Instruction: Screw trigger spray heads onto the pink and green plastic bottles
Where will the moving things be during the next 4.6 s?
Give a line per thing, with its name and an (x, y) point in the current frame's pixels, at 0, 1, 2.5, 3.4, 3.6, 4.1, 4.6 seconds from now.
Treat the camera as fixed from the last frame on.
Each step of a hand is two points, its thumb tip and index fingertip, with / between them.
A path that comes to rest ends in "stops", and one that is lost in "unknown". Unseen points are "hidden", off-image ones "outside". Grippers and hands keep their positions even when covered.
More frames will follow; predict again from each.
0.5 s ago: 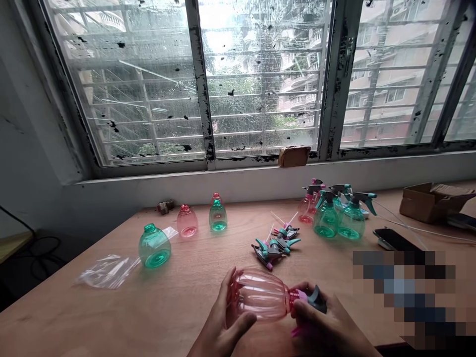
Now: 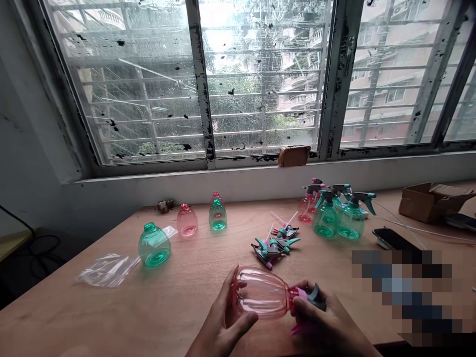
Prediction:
left hand: (251, 312)/(238, 269) (254, 322)/(237, 267) (251, 312)/(239, 267) (254, 318)/(239, 267) (254, 318)/(239, 267) (254, 314)/(244, 267) (247, 301)/(240, 267)

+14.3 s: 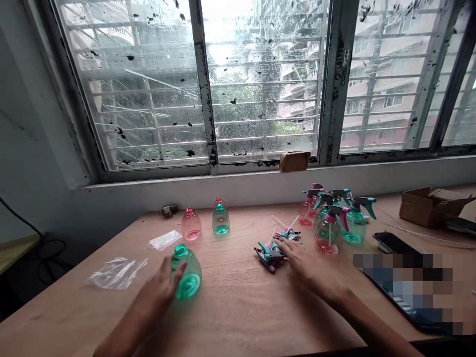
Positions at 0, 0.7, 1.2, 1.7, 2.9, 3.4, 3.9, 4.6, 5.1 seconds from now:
green ribbed plastic bottle: hidden (250, 291) (248, 290) (250, 293) (257, 289) (262, 291) (262, 292) (263, 296) (265, 296)
teal and grey trigger spray head: (268, 254) (309, 255) (343, 261) (344, 263) (307, 272) (308, 274) (311, 276) (312, 282) (316, 282)
right hand: (296, 260)/(276, 242) (307, 257)/(302, 248) (338, 265)/(334, 270) (338, 266)/(336, 273) (293, 281)/(293, 273) (296, 281)/(294, 276) (295, 286)/(292, 279) (297, 289)/(294, 289) (294, 291)/(299, 292)

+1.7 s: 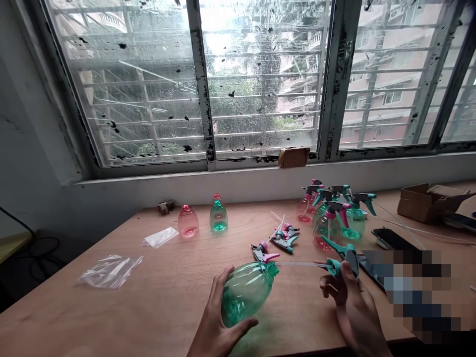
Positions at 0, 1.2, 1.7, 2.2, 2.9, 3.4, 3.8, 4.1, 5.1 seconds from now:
green ribbed plastic bottle: (248, 293) (255, 288) (260, 290) (260, 291) (261, 295) (263, 295) (265, 296) (265, 294) (264, 289)
teal and grey trigger spray head: (345, 261) (306, 271) (308, 273) (311, 274) (312, 281) (316, 281) stops
left hand: (252, 318)/(235, 269) (257, 315)/(237, 264) (259, 318)/(238, 263) (260, 316)/(238, 265) (260, 326)/(237, 265) (259, 325)/(238, 266) (264, 324)/(241, 266) (263, 326)/(239, 265) (256, 314)/(237, 265)
right hand: (339, 264)/(336, 271) (293, 280)/(291, 271) (295, 280)/(293, 274) (294, 286)/(290, 278) (296, 289)/(292, 288) (293, 291)/(298, 291) (296, 291)/(300, 294) (299, 286)/(299, 290) (294, 292)/(296, 290)

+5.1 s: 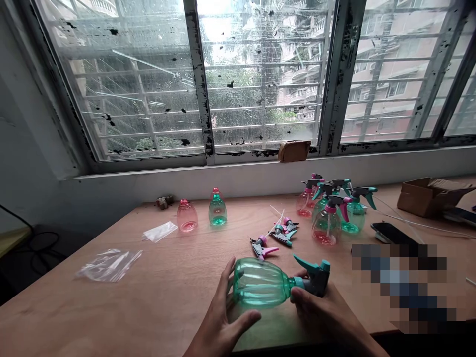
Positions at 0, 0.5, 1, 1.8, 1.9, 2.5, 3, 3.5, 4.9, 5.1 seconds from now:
left hand: (254, 307)/(234, 259) (255, 312)/(236, 261) (249, 307)/(232, 260) (258, 318)/(239, 261) (255, 315)/(237, 261) (249, 305)/(237, 262) (249, 305)/(235, 262) (250, 298)/(243, 264) (254, 314)/(240, 263) (258, 316)/(238, 259)

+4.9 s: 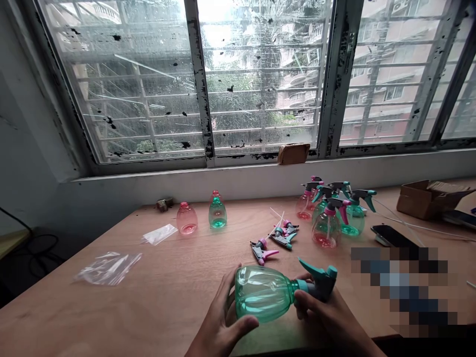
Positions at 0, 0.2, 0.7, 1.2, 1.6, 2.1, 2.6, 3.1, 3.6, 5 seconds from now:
left hand: (255, 318)/(241, 267) (259, 320)/(239, 263) (259, 320)/(238, 263) (253, 306)/(239, 264) (257, 318)/(239, 267) (254, 314)/(235, 263) (252, 307)/(239, 267) (252, 311)/(237, 264) (257, 316)/(242, 268) (260, 318)/(245, 268)

